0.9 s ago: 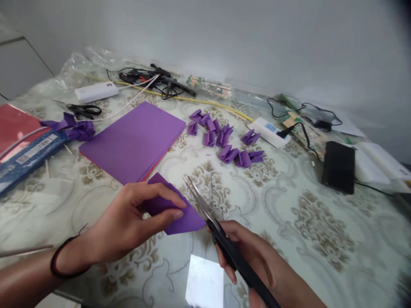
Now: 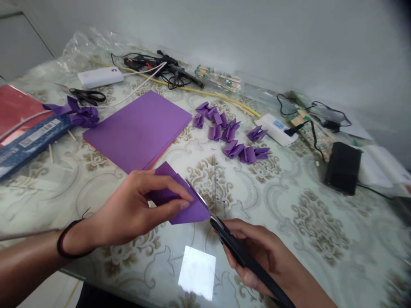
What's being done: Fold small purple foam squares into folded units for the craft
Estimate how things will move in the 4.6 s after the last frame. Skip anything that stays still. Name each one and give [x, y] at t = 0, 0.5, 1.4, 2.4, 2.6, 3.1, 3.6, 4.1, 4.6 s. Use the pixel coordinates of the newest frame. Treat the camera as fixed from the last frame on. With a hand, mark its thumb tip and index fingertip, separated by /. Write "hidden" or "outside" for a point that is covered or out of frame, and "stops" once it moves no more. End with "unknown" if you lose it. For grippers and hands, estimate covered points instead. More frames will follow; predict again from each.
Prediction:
small purple foam square: [179, 196] [178, 196] [179, 197] [179, 197] [179, 197] [179, 197] [179, 198] [181, 201] [182, 206]
left hand: [185, 199]/[193, 204] [187, 200]/[193, 205] [187, 200]/[195, 206] [187, 200]/[192, 205] [186, 199]/[193, 204] [187, 200]/[192, 206] [188, 200]/[193, 206] [188, 206]/[194, 210] [192, 210]/[197, 217]
right hand: [239, 277]/[208, 230] [230, 271]/[208, 230] [229, 259]/[210, 226] [231, 272]/[207, 229] [231, 272]/[208, 226] [229, 267]/[207, 224] [225, 261]/[209, 222] [223, 263]/[209, 227] [221, 267]/[205, 227]

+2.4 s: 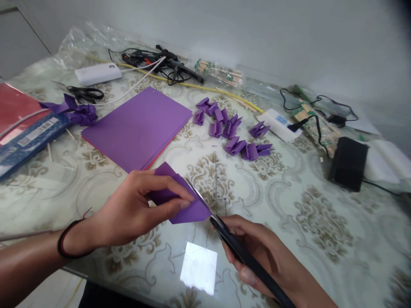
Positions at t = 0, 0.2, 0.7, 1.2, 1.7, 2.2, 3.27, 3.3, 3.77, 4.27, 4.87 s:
small purple foam square: [179, 196] [179, 196] [179, 196] [179, 197] [180, 200] [182, 205] [182, 205] [182, 204] [184, 197] [186, 198] [196, 217]
large black-handled scissors: [227, 237] [227, 237] [227, 236] [227, 236] [229, 238] [228, 239] [230, 232] [232, 231] [231, 228] [232, 221] [236, 185]
left hand: [187, 199]/[192, 204] [186, 198]/[193, 203] [187, 199]/[192, 205] [187, 200]/[194, 205] [188, 205]/[194, 209] [192, 209]/[197, 216] [194, 211]/[197, 217] [194, 211]/[197, 218] [183, 201]/[180, 166] [191, 201]/[186, 164] [194, 227]/[213, 235]
right hand: [232, 271]/[208, 227] [232, 272]/[208, 225] [230, 266]/[208, 223] [226, 260]/[209, 221] [224, 262]/[209, 226] [222, 266]/[206, 226] [231, 261]/[213, 218] [234, 261]/[215, 217] [233, 258]/[216, 213] [228, 239]/[209, 208] [245, 198]/[238, 179]

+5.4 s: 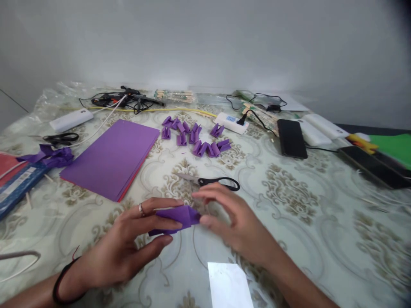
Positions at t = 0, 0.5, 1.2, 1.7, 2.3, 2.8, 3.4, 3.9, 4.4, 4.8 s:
small purple foam square: [176, 218] [188, 219] [178, 221] [179, 210] [177, 206] [165, 224] [178, 232] [177, 232] [177, 235] [177, 237]
left hand: [167, 241]/[186, 230] [168, 227]/[178, 254] [172, 218]/[168, 246] [175, 235]/[175, 232] [177, 228]/[166, 232] [186, 239]/[175, 236] [177, 227]/[172, 224] [178, 227]/[175, 228] [177, 227]/[174, 234] [178, 230]/[175, 237]
right hand: [196, 212]/[193, 198] [203, 225]/[189, 233] [178, 246]/[177, 238] [179, 226]/[181, 231] [180, 221]/[189, 212] [174, 227]/[183, 235] [182, 217]/[187, 232] [181, 219]/[187, 240] [182, 220]/[191, 241] [182, 220]/[191, 239]

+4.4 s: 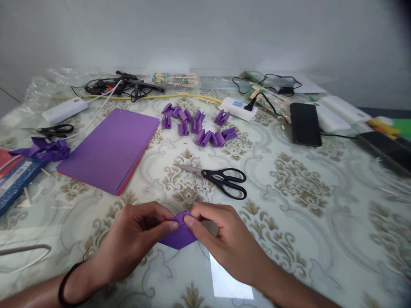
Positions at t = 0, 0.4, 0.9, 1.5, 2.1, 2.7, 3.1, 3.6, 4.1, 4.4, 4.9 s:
small purple foam square: [179, 231] [180, 233] [178, 236] [178, 233] [174, 245] [175, 243] [171, 231] [174, 225] [176, 215] [177, 212] [176, 210]
left hand: [180, 223]/[176, 229] [180, 225]/[178, 232] [180, 223]/[180, 230] [180, 227]/[179, 236] [180, 227]/[181, 239] [179, 225]/[180, 228] [171, 211]/[175, 214] [177, 226]/[179, 222] [180, 229]/[176, 232] [179, 225]/[180, 226] [176, 222]/[180, 220]
right hand: [184, 215]/[194, 237] [185, 215]/[194, 235] [181, 219]/[184, 231] [181, 229]/[183, 240] [181, 224]/[186, 240] [183, 219]/[184, 225] [183, 238]/[175, 235] [179, 243]/[175, 239] [182, 223]/[183, 234] [181, 222]/[187, 231] [183, 216]/[187, 207]

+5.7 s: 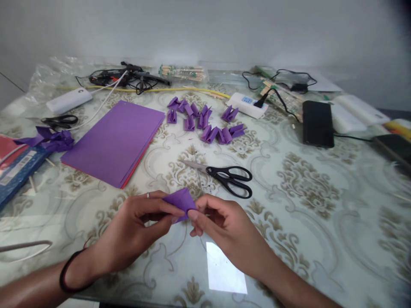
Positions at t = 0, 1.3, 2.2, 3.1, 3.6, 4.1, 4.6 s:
small purple foam square: [180, 204] [174, 214] [185, 240] [185, 214] [182, 216] [180, 214] [180, 213]
left hand: [178, 217]/[188, 220] [184, 218]/[179, 221] [179, 227]/[172, 246] [179, 210]/[180, 219] [182, 217]/[181, 228] [182, 213]/[179, 224] [174, 214]/[180, 216]
right hand: [186, 211]/[192, 221] [185, 214]/[192, 231] [191, 221]/[198, 238] [183, 219]/[190, 231] [182, 221]/[191, 223] [185, 220]/[183, 209] [185, 219]/[185, 228]

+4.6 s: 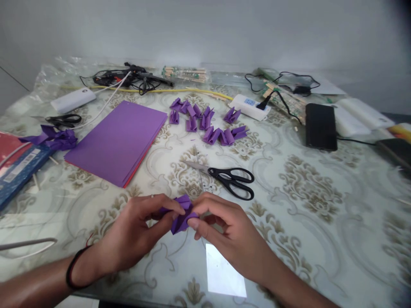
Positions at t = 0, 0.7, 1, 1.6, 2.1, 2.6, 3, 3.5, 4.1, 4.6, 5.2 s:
small purple foam square: [182, 213] [181, 212] [180, 207] [181, 209] [183, 207] [182, 210] [186, 208] [184, 201] [185, 199] [185, 205] [188, 221]
left hand: [176, 214]/[182, 216] [185, 220]/[186, 216] [183, 216]/[183, 212] [181, 216]/[184, 212] [178, 213]/[185, 207] [178, 212]/[176, 202] [180, 209]/[171, 199] [177, 210]/[169, 190] [174, 208]/[166, 200] [172, 211]/[182, 213] [172, 219]/[184, 223]
right hand: [187, 219]/[187, 228] [184, 217]/[196, 226] [182, 219]/[189, 217] [180, 220]/[197, 230] [186, 209]/[193, 223] [181, 216]/[188, 224] [193, 210]/[202, 204] [190, 213]/[197, 211] [192, 213]/[199, 208] [194, 213]/[200, 215] [199, 222]/[194, 225]

